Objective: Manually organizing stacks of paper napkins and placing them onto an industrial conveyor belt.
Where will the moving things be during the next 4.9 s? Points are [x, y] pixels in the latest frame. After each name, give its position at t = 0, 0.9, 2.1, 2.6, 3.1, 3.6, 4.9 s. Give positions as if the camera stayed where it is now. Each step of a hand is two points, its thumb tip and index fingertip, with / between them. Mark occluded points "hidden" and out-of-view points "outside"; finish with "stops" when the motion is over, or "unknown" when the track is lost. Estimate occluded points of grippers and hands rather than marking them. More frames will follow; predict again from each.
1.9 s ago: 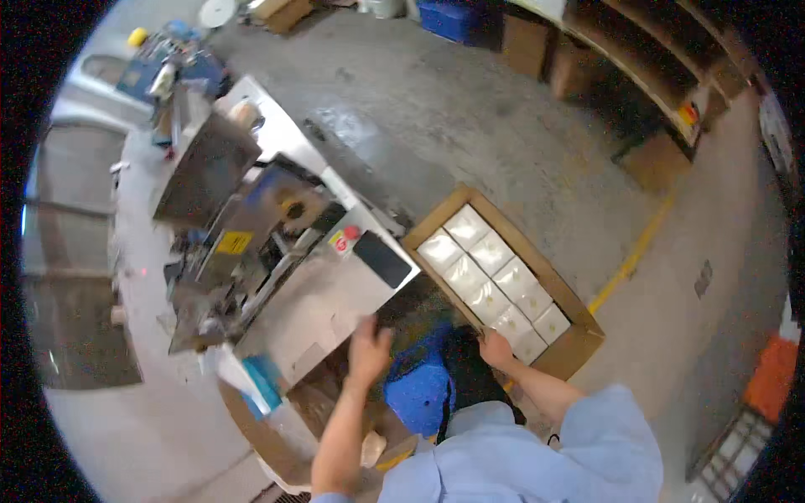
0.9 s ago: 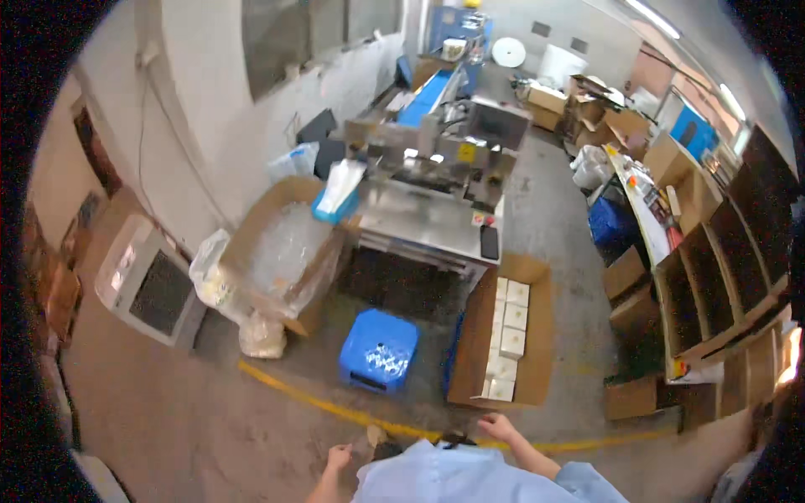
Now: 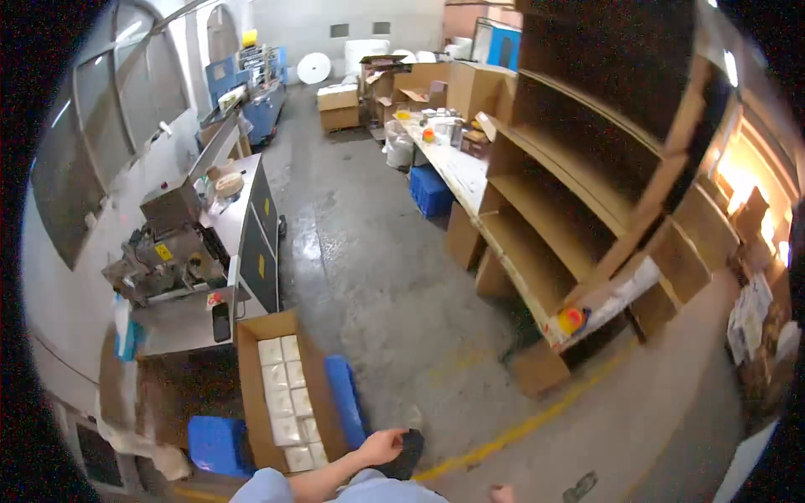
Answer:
left hand: [405, 443]/[410, 436] [415, 217]/[412, 215] [330, 123]/[329, 126] [301, 121]/[299, 125] [285, 98]/[284, 102] [264, 94]/[258, 97] [226, 106]/[219, 109]
right hand: [501, 481]/[502, 480] [456, 284]/[458, 286] [381, 176]/[386, 179] [332, 130]/[333, 132] [328, 141]/[331, 144] [304, 111]/[304, 112] [266, 108]/[267, 109]

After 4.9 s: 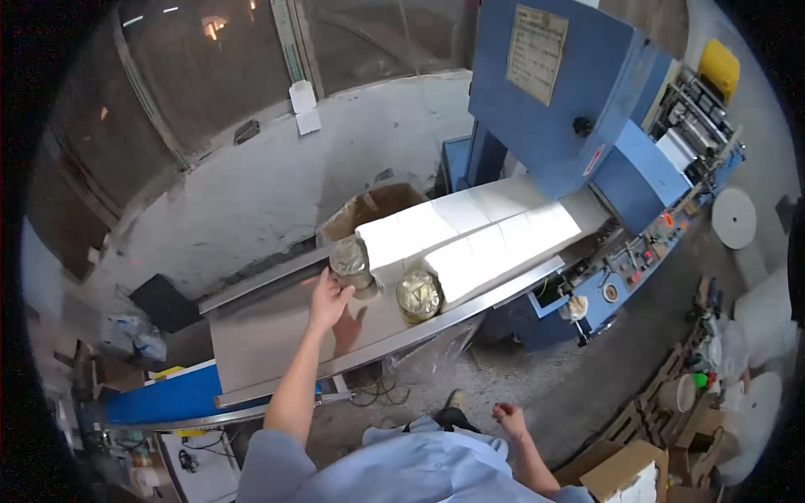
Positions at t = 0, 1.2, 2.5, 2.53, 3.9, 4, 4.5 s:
yellow tape-wrapped cylindrical weight: [419, 296] [416, 299] [536, 322] [531, 324] [487, 317] [500, 317] [541, 310]
stack of white napkins: [450, 270] [450, 270] [462, 259] [460, 261] [247, 350] stops
left hand: [358, 288]/[336, 267] [374, 305]/[370, 298] [466, 277]/[429, 260] [462, 278]/[427, 261] [404, 301]/[398, 297] [460, 279]/[447, 277] [498, 261]/[460, 246]
right hand: [498, 408]/[497, 409] [430, 312]/[408, 278] [555, 320]/[536, 296] [550, 322]/[531, 297] [511, 304]/[494, 291] [524, 306]/[503, 294] [561, 302]/[538, 289]

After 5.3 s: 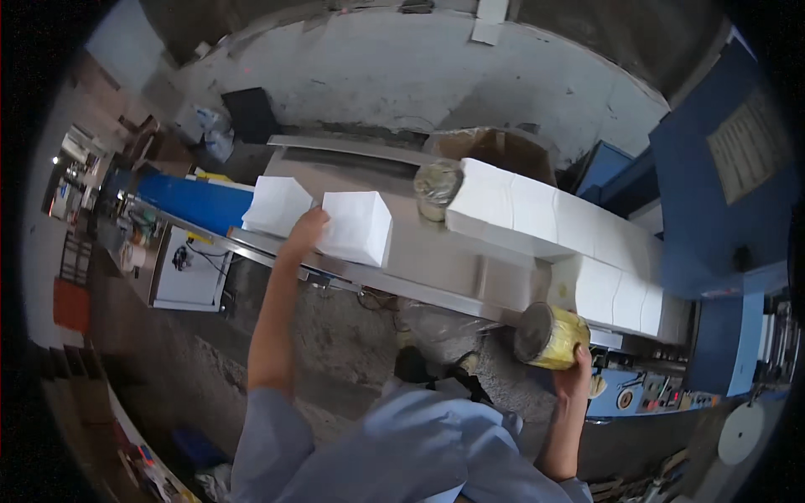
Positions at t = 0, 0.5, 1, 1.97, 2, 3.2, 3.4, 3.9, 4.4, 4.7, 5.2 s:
yellow tape-wrapped cylindrical weight: [551, 337] [552, 338] [580, 365] [576, 344] [575, 343] [602, 364] [610, 379] [604, 375] [589, 363] [578, 357] [575, 363]
stack of white napkins: [356, 226] [343, 216] [332, 213] stops
stack of white napkins: [587, 287] [587, 287] [584, 280] [463, 249] [447, 246] [368, 223] stops
stack of white napkins: [629, 302] [629, 302] [629, 302] [629, 302] [629, 302] [629, 302] [633, 296] [609, 293] [455, 250] [464, 255] [424, 242]
left hand: [336, 220]/[338, 210] [365, 234]/[341, 197] [601, 296]/[577, 271] [446, 256]/[453, 239] [432, 252]/[440, 237] [609, 299]/[590, 285] [635, 312]/[608, 272] [600, 298]/[592, 267] [437, 248]/[436, 226] [512, 295]/[511, 285] [498, 289]/[486, 290]
right hand: [585, 349]/[575, 317] [582, 351]/[573, 329] [602, 375]/[592, 342] [603, 354]/[591, 325] [603, 353]/[591, 326] [624, 375]/[611, 341] [631, 391]/[621, 357] [623, 388]/[617, 356] [620, 378]/[606, 343] [610, 370]/[594, 335] [601, 376]/[591, 346]

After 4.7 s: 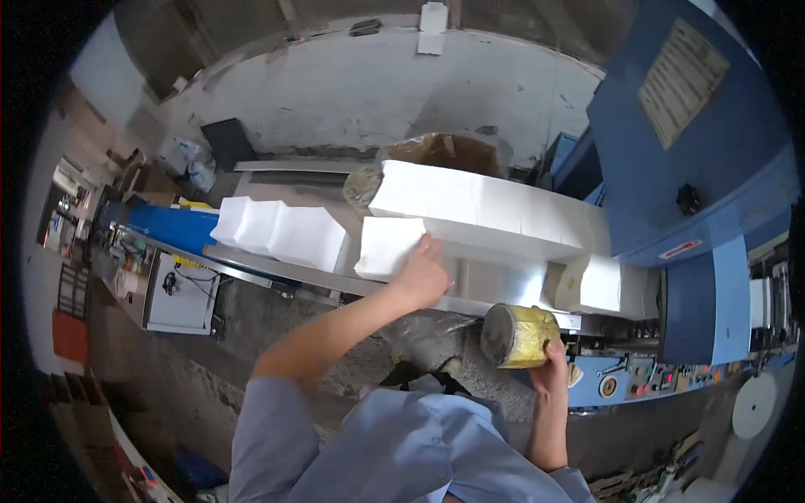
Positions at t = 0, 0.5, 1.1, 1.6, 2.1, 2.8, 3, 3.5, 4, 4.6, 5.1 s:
yellow tape-wrapped cylindrical weight: [519, 337] [520, 343] [551, 366] [548, 367] [545, 368] [528, 274] [543, 276] [554, 283] stops
stack of white napkins: [391, 248] [359, 241] stops
left hand: [446, 282]/[447, 273] [435, 278]/[425, 281] [594, 273]/[572, 283] [614, 291]/[580, 271] [603, 289]/[573, 266] [449, 295]/[454, 307] [438, 348]/[441, 356] [467, 369]/[458, 371] [504, 404]/[498, 405] [521, 442]/[514, 439] [529, 441]/[522, 439]
right hand: [554, 346]/[539, 313] [549, 354]/[540, 326] [572, 379]/[566, 350] unknown

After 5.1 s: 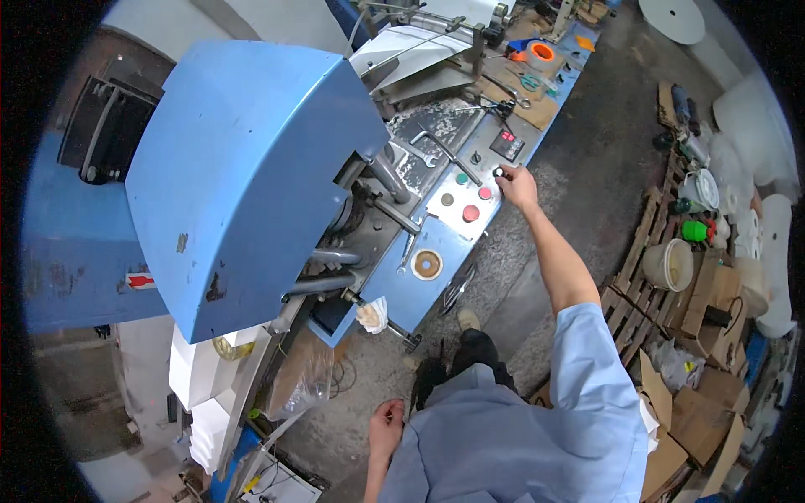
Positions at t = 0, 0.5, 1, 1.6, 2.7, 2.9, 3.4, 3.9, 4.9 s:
left hand: [403, 406]/[405, 403] [406, 402]/[405, 399] [410, 401]/[410, 401] [412, 410]/[416, 401] [424, 457]/[433, 456] [437, 469]/[441, 466] outside outside [456, 474]/[435, 461]
right hand: [502, 180]/[505, 168] [502, 180]/[505, 168] [507, 191]/[514, 180] [506, 338]/[513, 341] [515, 384]/[518, 377] [518, 386]/[524, 377] [516, 380]/[515, 379] [527, 383]/[527, 381] [478, 413]/[485, 408]

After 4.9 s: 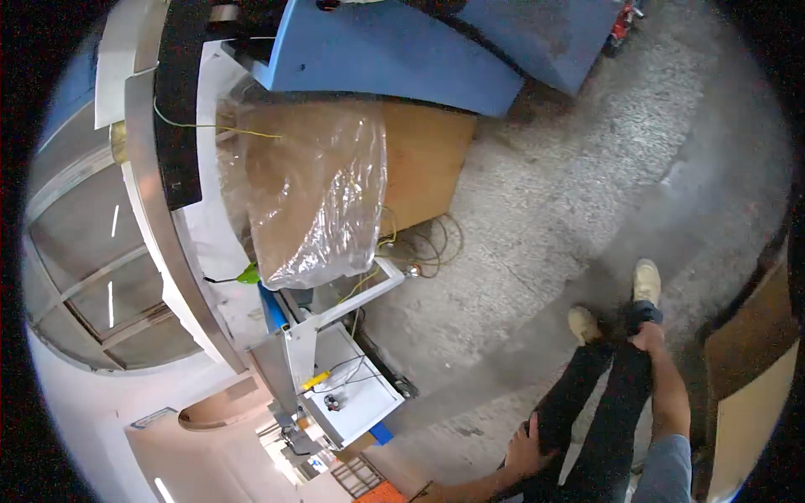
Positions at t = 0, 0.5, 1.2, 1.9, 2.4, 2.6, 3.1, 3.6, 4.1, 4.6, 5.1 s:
left hand: [559, 448]/[537, 413] [565, 442]/[537, 410] [569, 445]/[541, 412] [572, 443]/[546, 411] [575, 442]/[548, 411] [575, 443]/[549, 412] [575, 444]/[549, 411] [572, 443]/[546, 412] [579, 447]/[555, 412] [551, 428]/[554, 422] [452, 416]/[462, 415]
right hand: [633, 338]/[644, 331] [634, 338]/[646, 336] [422, 5]/outside outside [600, 200]/[608, 194] [623, 323]/[636, 316] [639, 338]/[651, 334] [632, 341]/[648, 327] [636, 368]/[651, 351] [660, 410]/[665, 401] [598, 392]/[613, 379]

